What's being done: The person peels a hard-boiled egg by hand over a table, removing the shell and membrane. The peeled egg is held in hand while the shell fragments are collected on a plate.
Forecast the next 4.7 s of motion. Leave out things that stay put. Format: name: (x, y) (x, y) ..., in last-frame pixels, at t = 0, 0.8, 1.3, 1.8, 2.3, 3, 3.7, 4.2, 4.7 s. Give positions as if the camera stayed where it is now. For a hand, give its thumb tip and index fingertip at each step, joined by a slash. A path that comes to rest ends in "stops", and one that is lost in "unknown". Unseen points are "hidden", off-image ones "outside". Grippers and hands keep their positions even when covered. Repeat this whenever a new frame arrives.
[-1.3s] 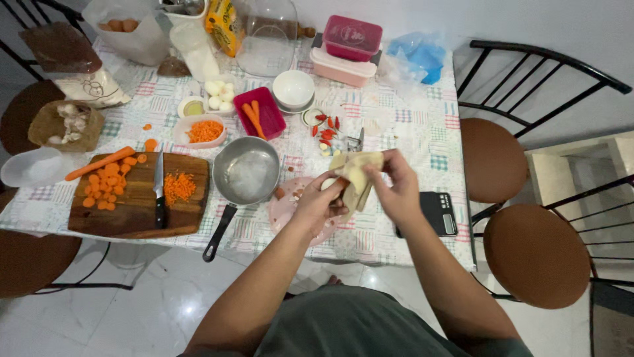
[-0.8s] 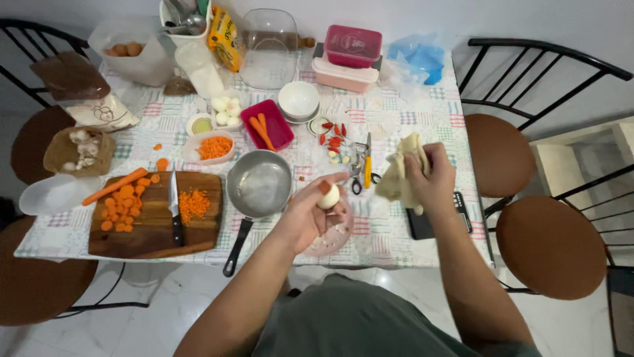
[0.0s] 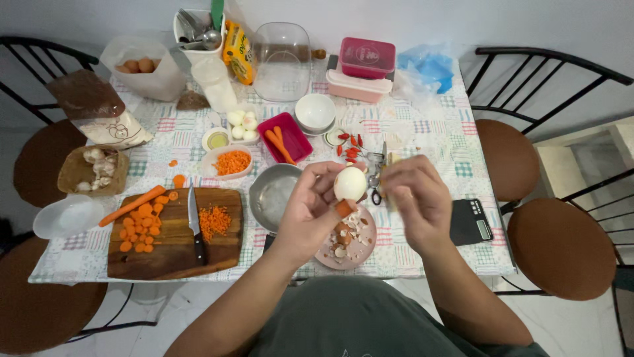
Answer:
peeled hard-boiled egg: (350, 184) (353, 190) (353, 190) (337, 179) (344, 180) (360, 201) (360, 213) (361, 221) (356, 231)
left hand: (351, 204)/(342, 172) (353, 215)/(346, 178) (346, 210)/(346, 179) (332, 199)/(334, 161) (316, 177)/(362, 177) (343, 208)/(367, 184) (348, 234)/(371, 198) (354, 226)/(348, 207) (346, 226)/(340, 220)
right hand: (395, 189)/(386, 191) (384, 189)/(387, 178) (378, 205)/(383, 203) (357, 214)/(356, 202) (380, 196)/(384, 159) (407, 155)/(407, 155) (406, 173)/(408, 166) (371, 243)/(378, 201) (369, 253)/(385, 224)

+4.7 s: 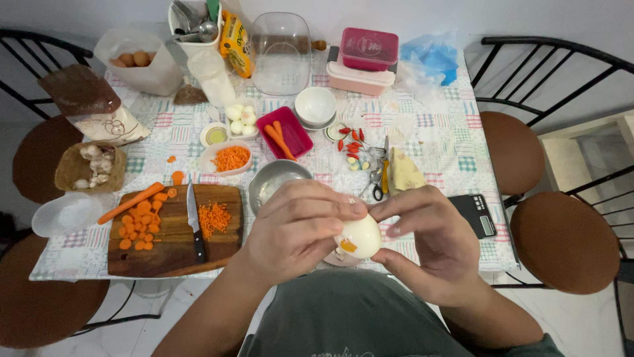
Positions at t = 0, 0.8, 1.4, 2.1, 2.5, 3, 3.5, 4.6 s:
peeled hard-boiled egg: (359, 236) (358, 256) (342, 249) (295, 218) (273, 220) (279, 232) (309, 218) (244, 167)
left hand: (349, 230)/(343, 225) (352, 257)/(346, 253) (342, 258)/(328, 243) (301, 237)/(278, 202) (274, 246)/(267, 200) (272, 257)/(280, 213) (304, 240)/(313, 203) (251, 173)/(244, 157)
right hand: (373, 258)/(389, 229) (374, 280)/(375, 251) (380, 261)/(397, 235) (353, 248)/(365, 235) (318, 225)/(330, 206) (300, 206)/(309, 187) (320, 220)/(333, 199) (352, 178)/(350, 175)

